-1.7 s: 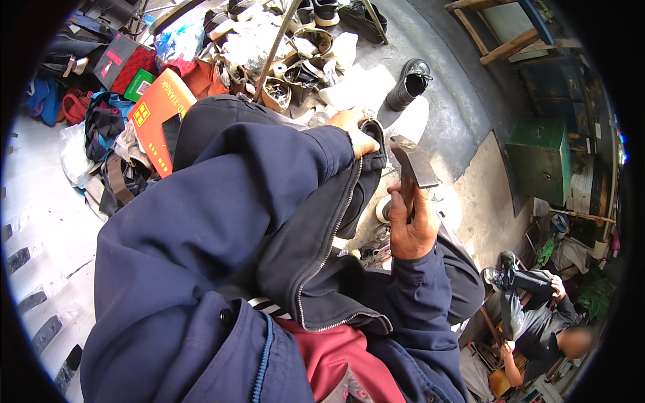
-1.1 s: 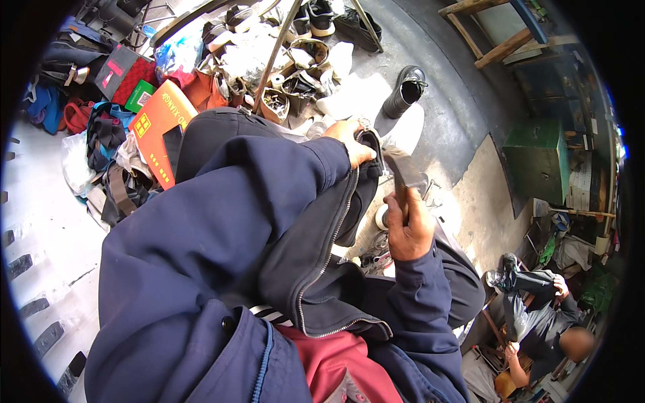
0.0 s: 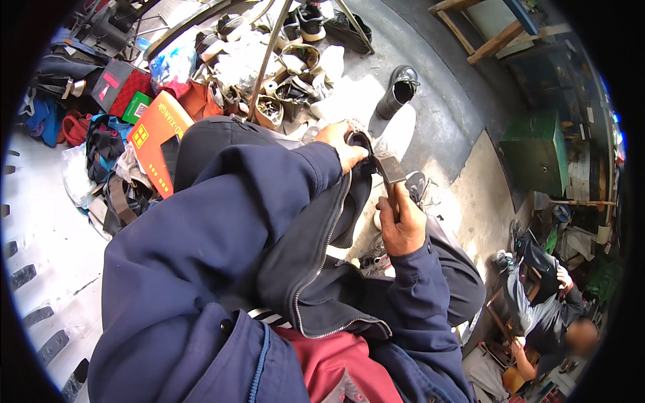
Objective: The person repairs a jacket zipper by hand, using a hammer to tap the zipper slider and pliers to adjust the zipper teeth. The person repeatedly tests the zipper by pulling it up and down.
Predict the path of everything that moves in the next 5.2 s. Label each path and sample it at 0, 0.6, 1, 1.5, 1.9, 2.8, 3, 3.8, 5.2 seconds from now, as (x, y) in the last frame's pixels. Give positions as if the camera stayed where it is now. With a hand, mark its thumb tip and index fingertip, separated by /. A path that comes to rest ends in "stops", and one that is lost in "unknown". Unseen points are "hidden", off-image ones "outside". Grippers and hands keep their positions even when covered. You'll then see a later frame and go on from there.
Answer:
black zippered jacket: (307, 264) (307, 264) (308, 265) (307, 265) (308, 267) (308, 265) (308, 266) (308, 267) (312, 240)
left hand: (367, 153)/(361, 136) (366, 152)/(360, 136) (367, 154)/(361, 138) (366, 154)/(363, 138) (367, 155)/(365, 139) (367, 153)/(366, 139) (365, 153)/(363, 138) (365, 151)/(365, 138) (354, 151)/(357, 143)
right hand: (385, 202)/(395, 177) (386, 203)/(394, 176) (386, 202)/(395, 177) (384, 202)/(393, 177) (383, 197)/(392, 174) (383, 202)/(392, 178) (382, 203)/(391, 179) (385, 203)/(394, 181) (394, 198)/(405, 189)

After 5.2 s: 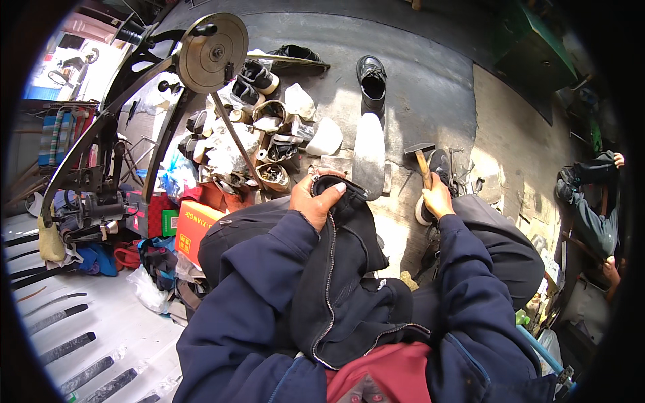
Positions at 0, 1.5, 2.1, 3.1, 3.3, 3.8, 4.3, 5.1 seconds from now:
black zippered jacket: (341, 282) (341, 322) (336, 322) (334, 316) (335, 306) (328, 279) (366, 278) (370, 327)
left hand: (341, 187)/(342, 177) (330, 245)/(335, 236) (324, 244)/(330, 233) (261, 213)/(263, 197) (240, 215)/(243, 198) (261, 200)/(265, 189) (339, 262)/(341, 255) (367, 294)/(371, 291)
right hand: (426, 189)/(432, 173) (330, 266)/(336, 246) (339, 265)/(346, 254) (370, 260)/(361, 255) (397, 234)/(394, 220) (343, 263)/(335, 232) (331, 382)/(306, 346) (357, 366)/(352, 346)

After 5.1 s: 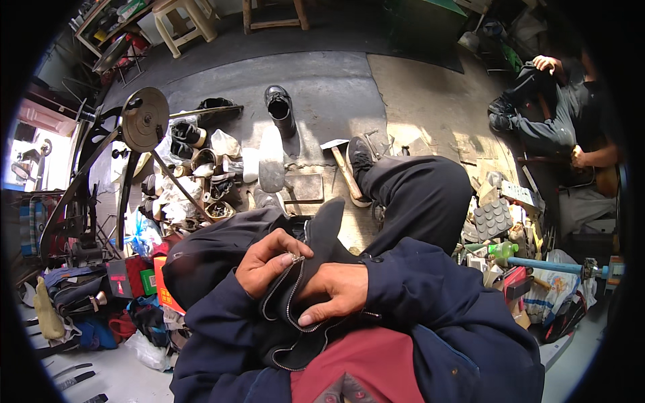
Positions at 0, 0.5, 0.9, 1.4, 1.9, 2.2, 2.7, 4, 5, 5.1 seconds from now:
black zippered jacket: (307, 287) (317, 272) (308, 268) (296, 267) (319, 286) (375, 285) (383, 267) (321, 227) (322, 248) (325, 249)
left hand: (291, 257)/(297, 255) (294, 263)/(298, 261) (293, 267)/(297, 262) (225, 228)/(227, 221) (250, 229)/(253, 221) (378, 272)/(387, 248) (323, 178)/(325, 169) (283, 156)/(286, 149) (263, 155)/(269, 149) (264, 155)/(270, 149)
right hand: (306, 324)/(304, 314) (310, 204)/(330, 197) (298, 217)/(315, 217) (285, 211)/(282, 210) (321, 226)/(309, 220) (385, 222)/(357, 209) (386, 159)/(375, 151) (311, 157)/(306, 167) (287, 165)/(292, 168) (290, 164)/(294, 167)

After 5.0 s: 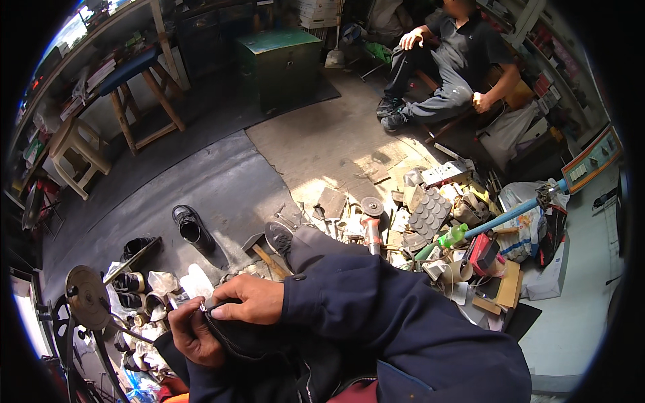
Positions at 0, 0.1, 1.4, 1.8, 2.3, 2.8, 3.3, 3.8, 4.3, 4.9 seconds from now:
left hand: (194, 312)/(195, 306) (194, 312)/(196, 305) (215, 308)/(216, 303) (221, 310)/(221, 305) (222, 315)/(223, 311) (232, 317)/(229, 314) (223, 320)/(220, 318) (210, 316)/(211, 313) (209, 316)/(209, 313) (201, 319)/(197, 317)
right hand: (215, 317)/(222, 312) (217, 315)/(222, 310) (241, 302)/(255, 309) (242, 302)/(257, 307) (240, 304)/(251, 310) (235, 300)/(245, 306) (232, 306)/(238, 313) (213, 298)/(217, 299) (215, 272)/(217, 267) (210, 303)/(218, 303)

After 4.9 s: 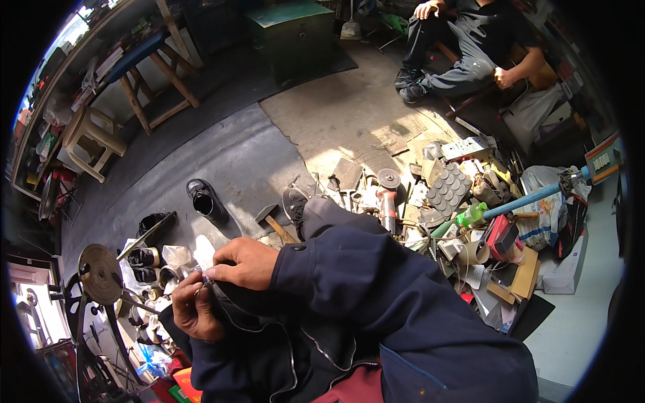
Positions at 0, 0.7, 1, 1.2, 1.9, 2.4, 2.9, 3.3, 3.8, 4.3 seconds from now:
left hand: (202, 290)/(198, 288) (242, 295)/(233, 292) (223, 287)/(224, 294) (229, 283)/(228, 292) (217, 291)/(207, 294) (229, 288)/(218, 290) (246, 288)/(236, 289) (211, 277)/(205, 274) (230, 283)/(215, 266) (227, 285)/(223, 280)
right hand: (210, 274)/(220, 273) (221, 262)/(229, 267) (224, 263)/(232, 270) (221, 263)/(230, 269) (232, 285)/(232, 279) (228, 266)/(235, 267) (228, 254)/(234, 261) (228, 264)/(231, 265) (232, 263)/(235, 261) (227, 275)/(232, 267)

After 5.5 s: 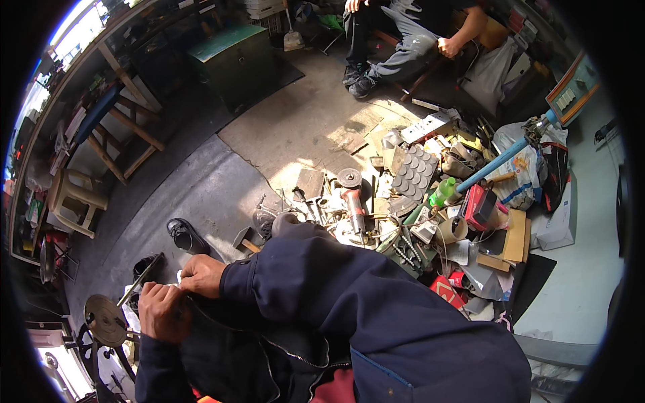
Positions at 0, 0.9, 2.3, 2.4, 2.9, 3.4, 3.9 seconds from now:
black zippered jacket: (247, 358) (248, 350) (261, 362) (261, 361) (271, 364) (274, 366) (267, 363)
left hand: (182, 305)/(181, 297) (265, 337)/(227, 327) (207, 317)/(199, 316) (209, 316)/(201, 314) (207, 323)/(204, 319) (218, 323)/(209, 314) (224, 324)/(219, 318)
right hand: (182, 287)/(189, 290) (191, 275)/(194, 284) (209, 301)/(210, 303) (211, 302)/(209, 303) (212, 305)/(217, 302) (206, 301)/(215, 302) (207, 296)/(216, 299)

